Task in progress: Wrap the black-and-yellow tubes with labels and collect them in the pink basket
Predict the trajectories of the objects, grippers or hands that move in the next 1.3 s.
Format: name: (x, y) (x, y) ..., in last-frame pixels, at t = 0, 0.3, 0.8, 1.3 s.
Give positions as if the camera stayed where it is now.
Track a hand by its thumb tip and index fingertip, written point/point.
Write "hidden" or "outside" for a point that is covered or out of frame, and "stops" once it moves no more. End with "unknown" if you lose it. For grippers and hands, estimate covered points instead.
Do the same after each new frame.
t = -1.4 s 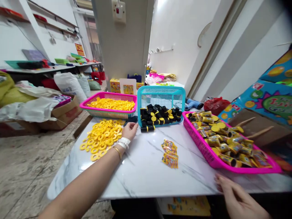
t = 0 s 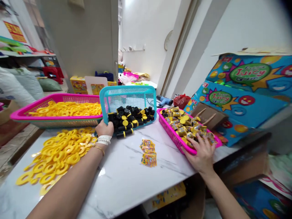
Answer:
pink basket of labeled tubes: (187, 130) (186, 123) (186, 124) (188, 124)
blue plastic basket: (129, 108) (132, 109) (139, 111) (140, 110)
left hand: (110, 122)/(110, 124) (110, 122)/(110, 125) (113, 124)/(115, 124) (114, 125)/(115, 118)
right hand: (184, 147)/(187, 139) (179, 136)/(179, 130) (176, 133)/(181, 122) (156, 107)/(165, 104)

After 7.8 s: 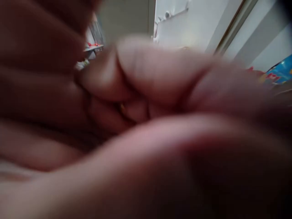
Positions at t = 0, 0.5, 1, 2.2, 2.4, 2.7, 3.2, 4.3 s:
yellow printed label: hidden hidden hidden (158, 151) (154, 152) (152, 152) (143, 150) (139, 146)
black-and-yellow tube: hidden hidden hidden (159, 127) (159, 127) (159, 127) (161, 124) (151, 145)

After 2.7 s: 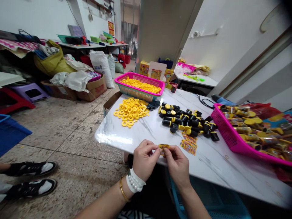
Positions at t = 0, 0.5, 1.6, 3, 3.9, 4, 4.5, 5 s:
yellow printed label: (164, 147) (157, 143) (155, 138) (164, 148) (167, 148) (169, 150) (179, 165) hidden
black-and-yellow tube: (174, 128) (175, 126) (166, 140) (165, 149) (168, 150) (170, 152) (178, 167) (190, 180)
left hand: (161, 149)/(162, 150) (159, 141)/(155, 146) (156, 136)/(152, 137) (165, 143)/(161, 145) (172, 149)/(170, 147) (173, 146)/(170, 149) (182, 157)/(182, 174) (183, 153)/(180, 150)
right hand: (165, 149)/(163, 150) (173, 130)/(177, 127) (167, 144)/(168, 136) (169, 157)/(169, 149) (174, 152)/(171, 145) (174, 156)/(173, 146) (183, 173)/(184, 169) (198, 195)/(196, 184)

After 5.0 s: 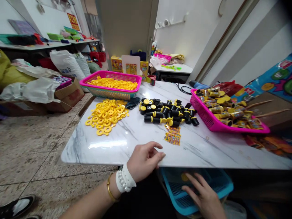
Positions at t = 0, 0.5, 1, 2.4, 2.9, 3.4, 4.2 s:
yellow printed label: (172, 139) (170, 135) (160, 140) (144, 146) (125, 145) (123, 144) (134, 145)
black-and-yellow tube: (149, 119) (149, 119) (149, 119) (149, 119) (148, 119) (147, 134) (153, 143)
left hand: (164, 152)/(162, 148) (161, 144)/(159, 145) (161, 138)/(160, 142) (149, 148)/(148, 151) (129, 140)/(130, 143) (126, 139)/(127, 142) (139, 141)/(137, 143)
right hand: (187, 185)/(185, 175) (171, 138)/(169, 137) (167, 142)/(164, 139) (151, 149)/(151, 153) (145, 126)/(143, 121) (147, 137)/(144, 132) (153, 147)/(152, 138)

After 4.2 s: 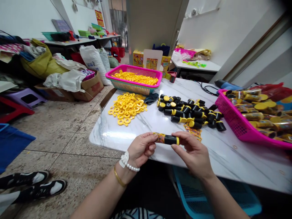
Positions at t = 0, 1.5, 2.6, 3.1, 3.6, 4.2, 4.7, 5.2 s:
yellow printed label: (159, 138) (171, 138) (183, 155) (189, 157) hidden hidden hidden hidden
black-and-yellow tube: (171, 140) (172, 139) (184, 156) (189, 158) (200, 181) hidden hidden hidden
yellow printed label: hidden hidden hidden hidden (194, 139) (190, 138) (189, 138) (171, 138)
left hand: (160, 136)/(157, 138) (183, 143)/(176, 141) (184, 144)/(177, 153) (195, 151)/(189, 160) (195, 164)/(189, 155) (182, 151)/(181, 154) (182, 145)/(177, 149) (171, 135)/(168, 142)
right hand: (174, 145)/(173, 135) (178, 147)/(179, 139) (186, 161)/(185, 153) (194, 163)/(197, 163) (219, 192)/(214, 182) (195, 139)/(191, 137) (190, 136)/(188, 136) (178, 142)/(180, 129)

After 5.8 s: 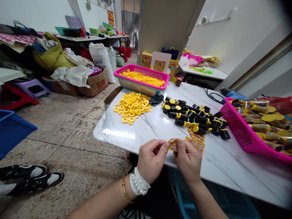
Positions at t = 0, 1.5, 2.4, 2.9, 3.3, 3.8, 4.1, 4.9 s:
yellow printed label: (173, 145) (158, 143) (164, 135) (167, 141) (171, 141) (169, 146) (174, 147) (171, 148)
black-and-yellow tube: (180, 123) (180, 122) (176, 140) (177, 145) (177, 145) (171, 147) (176, 149) (172, 150)
left hand: (169, 145)/(170, 147) (157, 138)/(154, 142) (164, 132)/(162, 134) (167, 133)/(165, 138) (166, 136)/(164, 138) (183, 152)/(177, 148) (180, 149)/(175, 147) (177, 154)/(179, 149)
right hand: (177, 140)/(175, 151) (180, 124)/(183, 121) (176, 145)/(174, 134) (173, 147)/(170, 134) (174, 148)/(175, 139) (177, 155)/(177, 144) (182, 156)/(182, 148) (174, 154)/(174, 150)

